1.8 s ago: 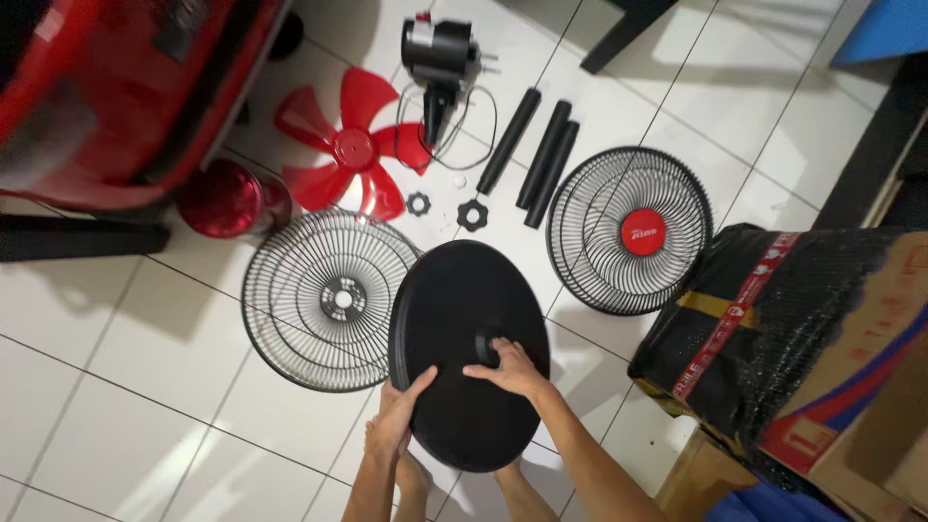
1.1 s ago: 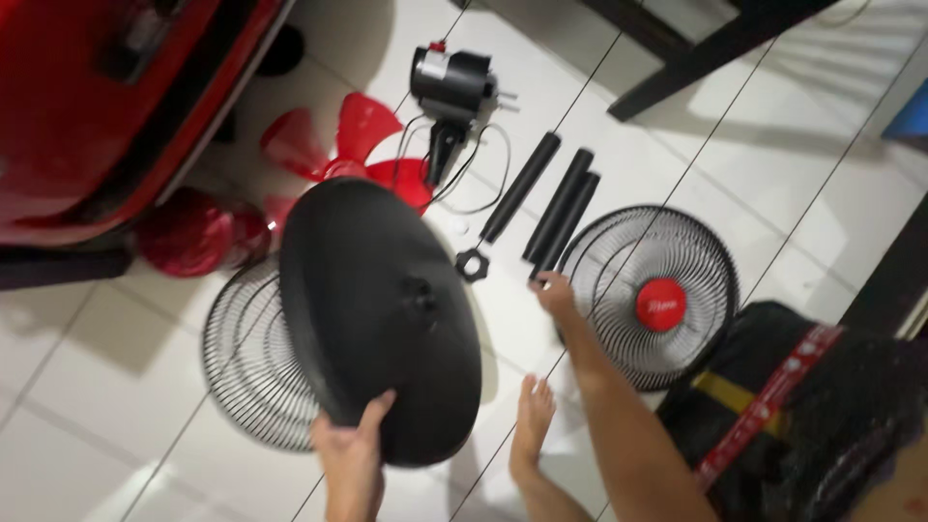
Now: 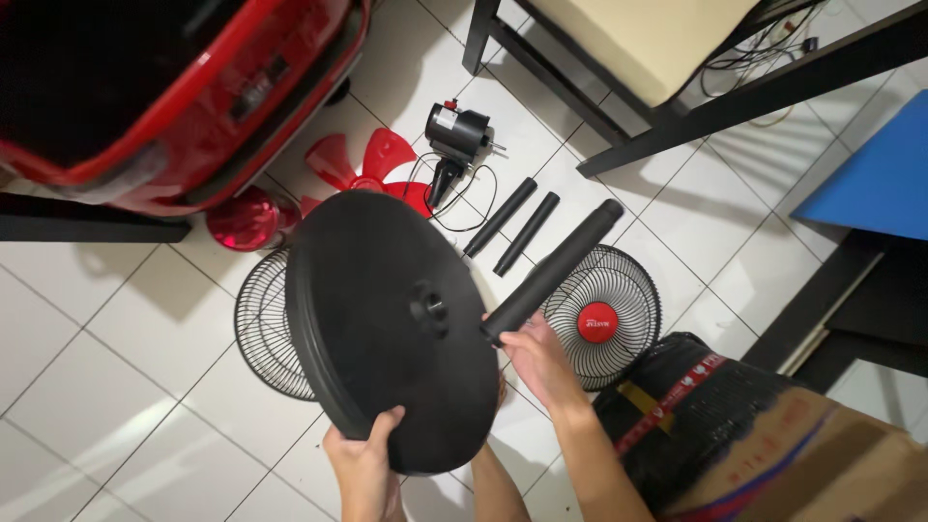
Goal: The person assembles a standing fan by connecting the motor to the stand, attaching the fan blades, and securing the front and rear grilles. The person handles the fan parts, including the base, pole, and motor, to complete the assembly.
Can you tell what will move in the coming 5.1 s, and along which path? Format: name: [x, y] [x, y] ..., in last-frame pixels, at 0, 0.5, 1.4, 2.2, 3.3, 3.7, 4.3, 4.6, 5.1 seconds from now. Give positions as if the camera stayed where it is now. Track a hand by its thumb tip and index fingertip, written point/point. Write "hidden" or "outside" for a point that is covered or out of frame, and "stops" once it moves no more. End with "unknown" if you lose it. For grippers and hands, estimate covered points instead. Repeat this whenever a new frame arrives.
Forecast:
round black fan base: [393, 332] [369, 360] [370, 382] [376, 394] [434, 391] [452, 419] [277, 453] [258, 434] [280, 413]
black threaded pole tube: [552, 271] [586, 295] [583, 318] [596, 349] [582, 432] [639, 486] [454, 370] [418, 433] [426, 483]
left hand: [396, 409]/[379, 390] [354, 500]/[336, 458] outside/[357, 478] outside/[370, 509] outside/[475, 498] [469, 470]/[421, 437] [295, 489]/[307, 443] [256, 477]/[271, 431] [265, 470]/[285, 425]
right hand: [506, 333]/[504, 303] [498, 311]/[499, 281] [462, 349]/[476, 323] [472, 343]/[483, 327] [496, 428]/[470, 404] [527, 470]/[476, 430] [434, 416]/[439, 383] [475, 464]/[490, 408] [533, 455]/[492, 396]

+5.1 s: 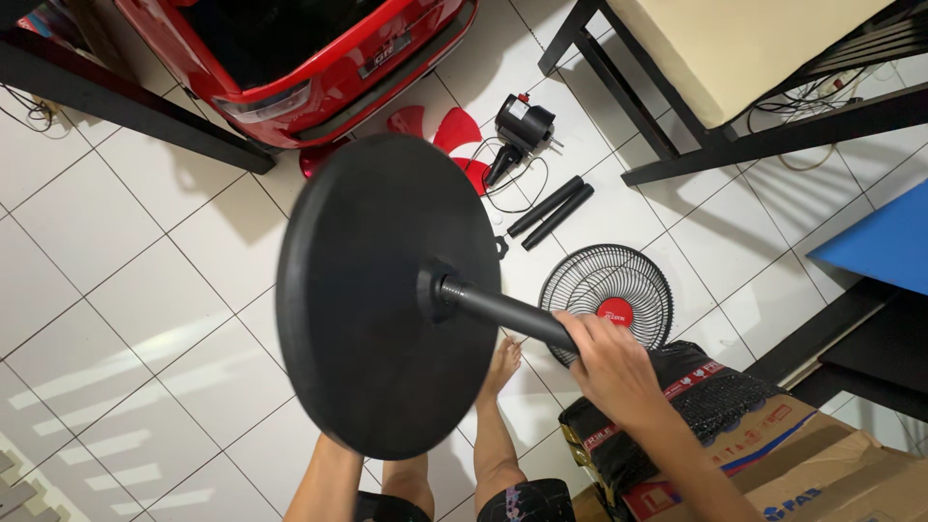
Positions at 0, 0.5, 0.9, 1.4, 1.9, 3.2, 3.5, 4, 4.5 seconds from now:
round black fan base: [387, 296] [391, 293] [392, 281] [404, 295] [421, 289] [588, 261] [618, 267] [619, 277] [588, 243]
black threaded pole tube: [529, 320] [533, 310] [527, 295] [534, 305] [543, 322] hidden hidden hidden hidden
large black star-shaped locking nut: [500, 246] [500, 246] [500, 246] [500, 246] [500, 246] [500, 246] [500, 246] [462, 230] [415, 211]
left hand: [374, 331]/[385, 307] [393, 308]/[405, 286] [397, 281]/[410, 260] [398, 317]/[413, 298] [417, 296]/[433, 279] [476, 239]/[471, 232] [473, 253]/[470, 247] [505, 253]/[501, 250] [424, 226]/[414, 225]
right hand: [575, 357]/[557, 305] [557, 326]/[532, 287] [533, 315]/[514, 271] [511, 324]/[510, 279] [501, 328]/[512, 292] [594, 275]/[588, 271] [598, 283]/[594, 281] [598, 283]/[595, 281] [579, 267]/[575, 264]

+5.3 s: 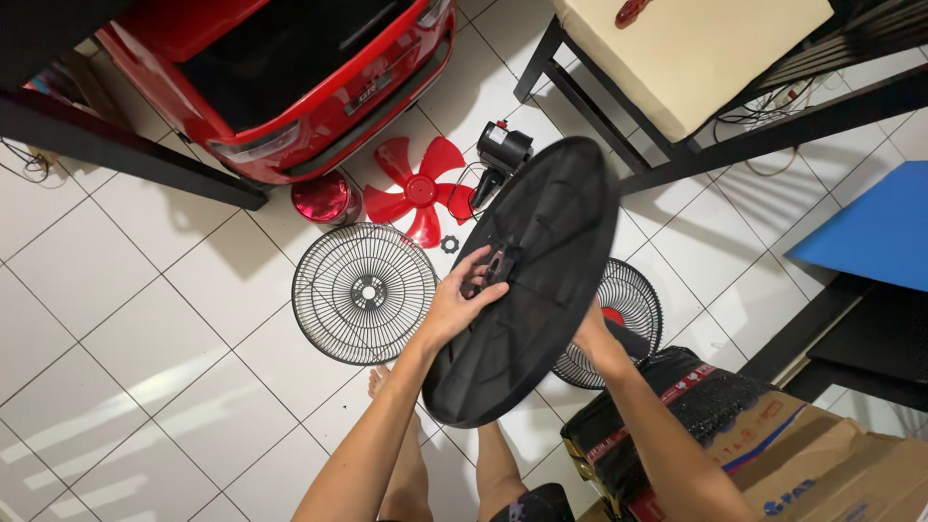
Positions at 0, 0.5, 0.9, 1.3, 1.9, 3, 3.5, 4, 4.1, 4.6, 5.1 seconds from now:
round black fan base: [525, 283] [516, 282] [519, 287] [472, 277] [477, 279] [502, 265] [482, 259] [501, 234] [521, 229] [489, 249] [474, 259]
black threaded pole tube: [626, 338] [627, 324] [642, 332] [582, 317] [590, 324] hidden hidden [392, 264] [390, 256] [378, 271] [359, 280]
large black star-shaped locking nut: [496, 268] [490, 275] [486, 280] hidden hidden [507, 237] [494, 226] [516, 235] [515, 236] [512, 244] [502, 249]
left hand: [505, 289]/[492, 252] [499, 278]/[477, 265] [493, 306]/[494, 255] [479, 282]/[483, 262] [471, 267]/[483, 257] [387, 303]/[385, 288] [449, 269]/[448, 254] [486, 261]/[472, 234] [489, 267]/[475, 234] [469, 275]/[463, 253] [476, 280]/[487, 246]
right hand: [545, 302]/[550, 289] [536, 306]/[542, 286] [538, 311]/[531, 280] [505, 312]/[516, 272] [500, 324]/[513, 279] [554, 313]/[546, 311] [577, 323]/[569, 322] [513, 246]/[508, 208] [517, 256]/[507, 248] [509, 257]/[514, 212] [497, 275]/[506, 218]

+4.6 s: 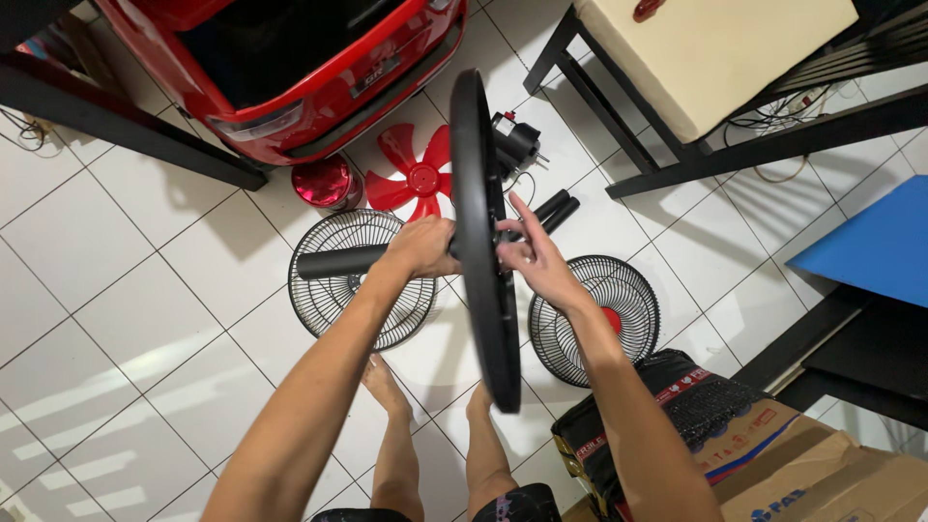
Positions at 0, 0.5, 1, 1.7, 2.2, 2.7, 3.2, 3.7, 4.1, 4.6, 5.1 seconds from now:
round black fan base: [486, 242] [470, 251] [466, 252] [465, 246] [505, 244] [496, 247] [466, 247] [476, 251] [500, 232] [489, 255] [465, 198]
black threaded pole tube: [370, 258] [349, 266] [348, 268] [338, 269] [370, 260] [377, 270] [355, 288] [401, 284] [438, 260] [413, 270] [401, 236]
large black star-shaped locking nut: [509, 239] [498, 243] [497, 242] [491, 246] [491, 240] [490, 234] [490, 228] [484, 232] [492, 239] [502, 248] [487, 167]
left hand: [463, 268]/[459, 244] [470, 273]/[484, 239] [456, 265]/[463, 252] [465, 275]/[474, 246] [458, 274]/[452, 258] [454, 284]/[451, 276] [466, 268]/[471, 260] [475, 273]/[463, 278] [439, 291]/[438, 258] [408, 295]/[412, 271] [403, 256]/[398, 229]
right hand: [506, 252]/[514, 206] [491, 270]/[505, 212] [486, 252]/[499, 239] [481, 265]/[494, 220] [481, 259]/[478, 257] [481, 264]/[487, 240] [471, 219]/[501, 209] [481, 249]/[480, 208] [507, 211]/[514, 202] [497, 274]/[497, 215] [471, 167]/[493, 179]

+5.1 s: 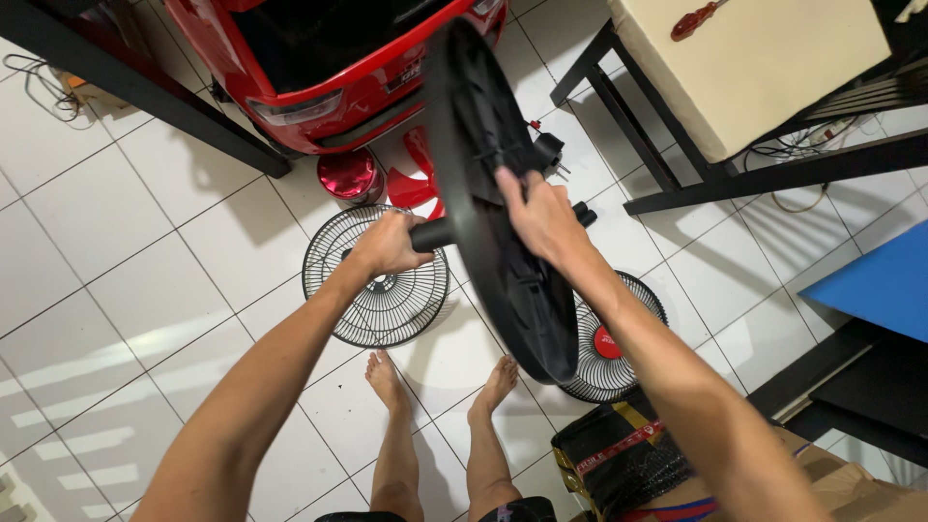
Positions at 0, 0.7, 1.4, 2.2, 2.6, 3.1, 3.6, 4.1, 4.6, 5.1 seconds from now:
round black fan base: [493, 206] [491, 221] [494, 231] [497, 243] [511, 239] [477, 240] [454, 246] [461, 253] [429, 249] [334, 261]
black threaded pole tube: [425, 238] [417, 246] [425, 258] [424, 268] [438, 309] [477, 301] [469, 276] [473, 278] [474, 268] [417, 277]
black pole tube: [587, 219] [587, 219] [587, 219] [587, 219] [587, 219] [587, 219] [587, 219] [581, 241] [577, 260] [590, 244]
large black star-shaped locking nut: [519, 177] [511, 194] [515, 212] [509, 224] hidden hidden hidden hidden hidden hidden
left hand: [425, 257]/[422, 231] [411, 267]/[412, 243] [419, 280]/[416, 261] [417, 293]/[413, 271] [445, 329]/[443, 311] [481, 275]/[489, 293] [453, 260]/[470, 262] [457, 260]/[471, 258] [454, 249]/[468, 257] [406, 256]/[422, 267]
right hand: [504, 176]/[522, 189] [503, 197]/[520, 220] [507, 219]/[512, 194] [510, 234]/[513, 217] [593, 235]/[586, 234] [553, 262]/[544, 259] [553, 265]/[551, 265] [547, 258]/[554, 251] [574, 294]/[586, 278] [575, 297]/[579, 280]

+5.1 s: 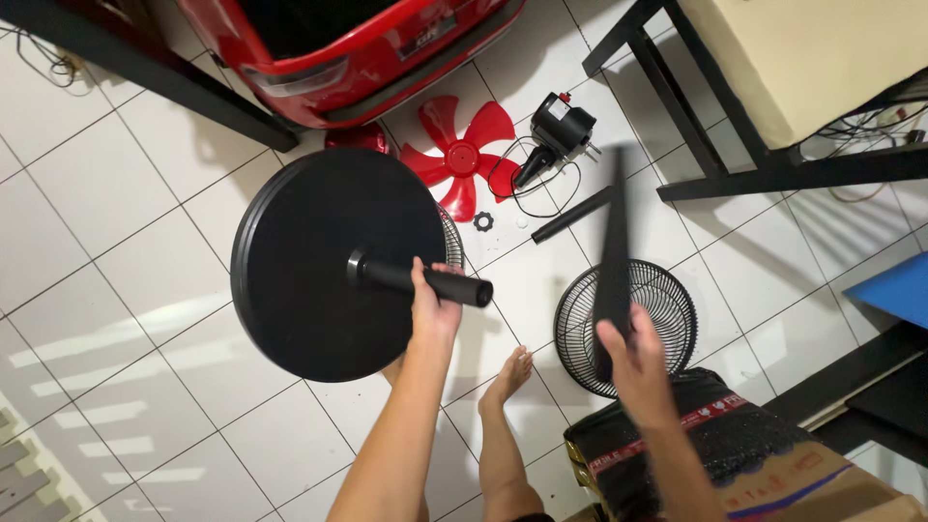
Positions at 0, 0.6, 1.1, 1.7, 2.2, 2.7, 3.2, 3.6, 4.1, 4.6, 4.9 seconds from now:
round black fan base: [339, 264] [340, 283] [343, 287] [342, 290] [306, 303] [183, 287] [132, 271] [113, 276] [93, 278] [128, 287] [109, 262]
black threaded pole tube: [426, 281] [418, 271] [402, 282] [405, 283] [398, 282] [339, 282] [316, 274] [308, 270] [292, 254] [312, 260] [309, 258]
black pole tube: [615, 264] [530, 304] [464, 303] [482, 302] [509, 281] [484, 297] [448, 308] [448, 289] [446, 250] [454, 244] [466, 271]
left hand: [414, 259]/[431, 271] [405, 248]/[425, 255] [430, 257]/[435, 264] [433, 252]/[435, 261] [430, 247]/[427, 257] [376, 257]/[376, 265] [357, 254]/[358, 263] [347, 243]/[348, 254] [330, 224]/[336, 236] [342, 227]/[347, 237] [344, 230]/[349, 241]
right hand: [596, 321]/[601, 301] [498, 288]/[518, 251] [471, 294]/[484, 264] [507, 290]/[510, 266] [495, 271]/[482, 247] [473, 278]/[462, 258] [452, 297]/[452, 265] [449, 286]/[445, 254] [434, 246]/[417, 222] [432, 261]/[421, 221] [444, 277]/[452, 256]

